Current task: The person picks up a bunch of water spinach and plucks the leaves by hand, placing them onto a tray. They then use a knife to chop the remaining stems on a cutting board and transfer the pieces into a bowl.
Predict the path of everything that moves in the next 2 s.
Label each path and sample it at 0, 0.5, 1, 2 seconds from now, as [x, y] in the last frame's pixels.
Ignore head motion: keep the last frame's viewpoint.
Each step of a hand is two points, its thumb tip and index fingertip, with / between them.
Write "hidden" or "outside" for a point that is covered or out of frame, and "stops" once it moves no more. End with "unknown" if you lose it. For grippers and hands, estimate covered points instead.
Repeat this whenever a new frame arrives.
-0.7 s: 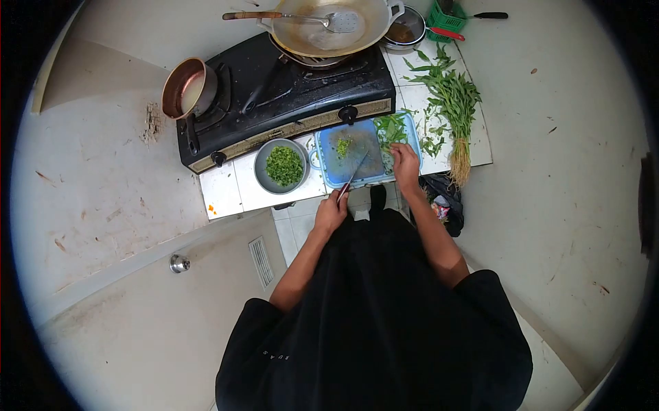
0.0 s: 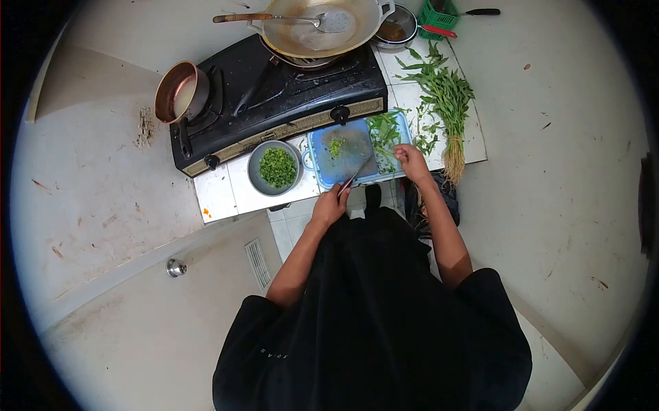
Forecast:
red-handled kitchen knife: [354, 176] [338, 161] [332, 167] [323, 175]
green water spinach stems: [392, 156] [385, 156] [367, 160] [354, 159]
left hand: [348, 188]/[342, 188] [335, 176]/[328, 178] [331, 179]/[325, 184] [324, 184]/[320, 190]
right hand: [398, 153]/[395, 146] [389, 161]/[389, 154] [360, 160]/[368, 154] [355, 159]/[369, 146]

